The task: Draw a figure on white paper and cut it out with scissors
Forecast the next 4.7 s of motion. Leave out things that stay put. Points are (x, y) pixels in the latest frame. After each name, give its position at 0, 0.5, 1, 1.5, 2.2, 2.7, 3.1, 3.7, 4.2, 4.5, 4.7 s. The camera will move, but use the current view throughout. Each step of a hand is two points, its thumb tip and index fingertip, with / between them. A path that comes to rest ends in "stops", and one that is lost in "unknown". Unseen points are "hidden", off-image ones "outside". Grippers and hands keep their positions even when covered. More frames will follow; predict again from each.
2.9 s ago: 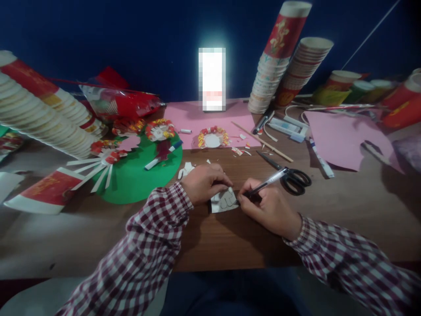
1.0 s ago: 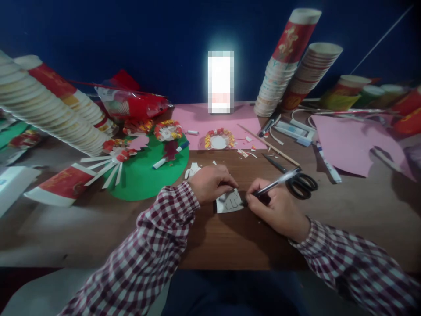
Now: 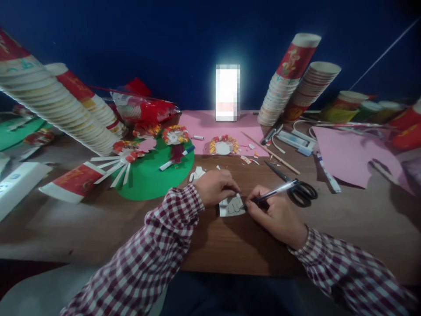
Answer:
black and clear pen: (272, 192) (272, 192) (271, 193) (272, 193) (271, 192) (271, 192) (272, 192) (279, 190) (272, 202) (270, 200) (266, 203)
right hand: (248, 201)/(249, 206) (248, 203)/(249, 207) (248, 203)/(249, 207) (248, 203)/(250, 207) (248, 203)/(250, 208) (248, 203)/(250, 207) (249, 203)/(250, 207) (252, 199)/(253, 203) (246, 204)/(244, 202) (243, 206)/(241, 204) (241, 207)/(238, 203)

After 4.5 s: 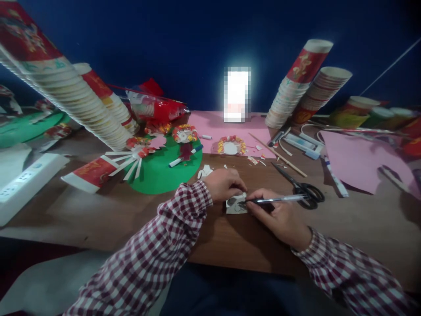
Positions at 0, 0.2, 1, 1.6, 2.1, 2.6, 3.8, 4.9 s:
black and clear pen: (276, 199) (273, 202) (271, 201) (271, 201) (270, 201) (270, 202) (283, 194) (277, 194)

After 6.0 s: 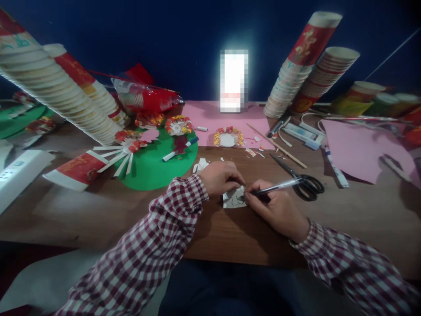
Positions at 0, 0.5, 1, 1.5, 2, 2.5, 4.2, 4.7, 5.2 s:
black and clear pen: (274, 187) (274, 187) (273, 188) (273, 187) (275, 187) (274, 188) (253, 191) stops
left hand: (240, 185)/(244, 184) (240, 185)/(244, 184) (240, 185)/(244, 184) (239, 185)/(244, 184) (239, 185)/(243, 184) (239, 185)/(244, 184) (220, 187)/(214, 186) (229, 182)/(221, 186) (221, 184)/(220, 183)

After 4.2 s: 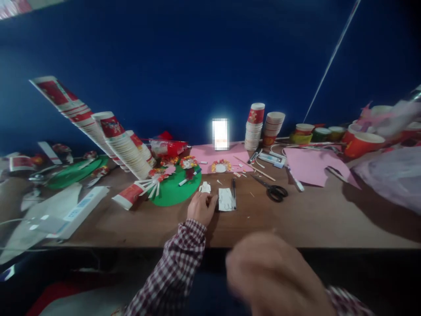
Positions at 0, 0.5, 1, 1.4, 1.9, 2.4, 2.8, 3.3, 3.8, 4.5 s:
white paper piece with drawing: (226, 199) (226, 199) (226, 199) (225, 198) (245, 215) (217, 193) stops
left hand: (216, 197)/(213, 198) (222, 193)/(219, 199) (218, 196)/(217, 196) (218, 195)/(219, 197) (233, 214)/(235, 214) (209, 189)/(210, 192) (207, 193)/(202, 191) (176, 178)/(175, 178) (196, 181)/(183, 174) (189, 179)/(180, 171)

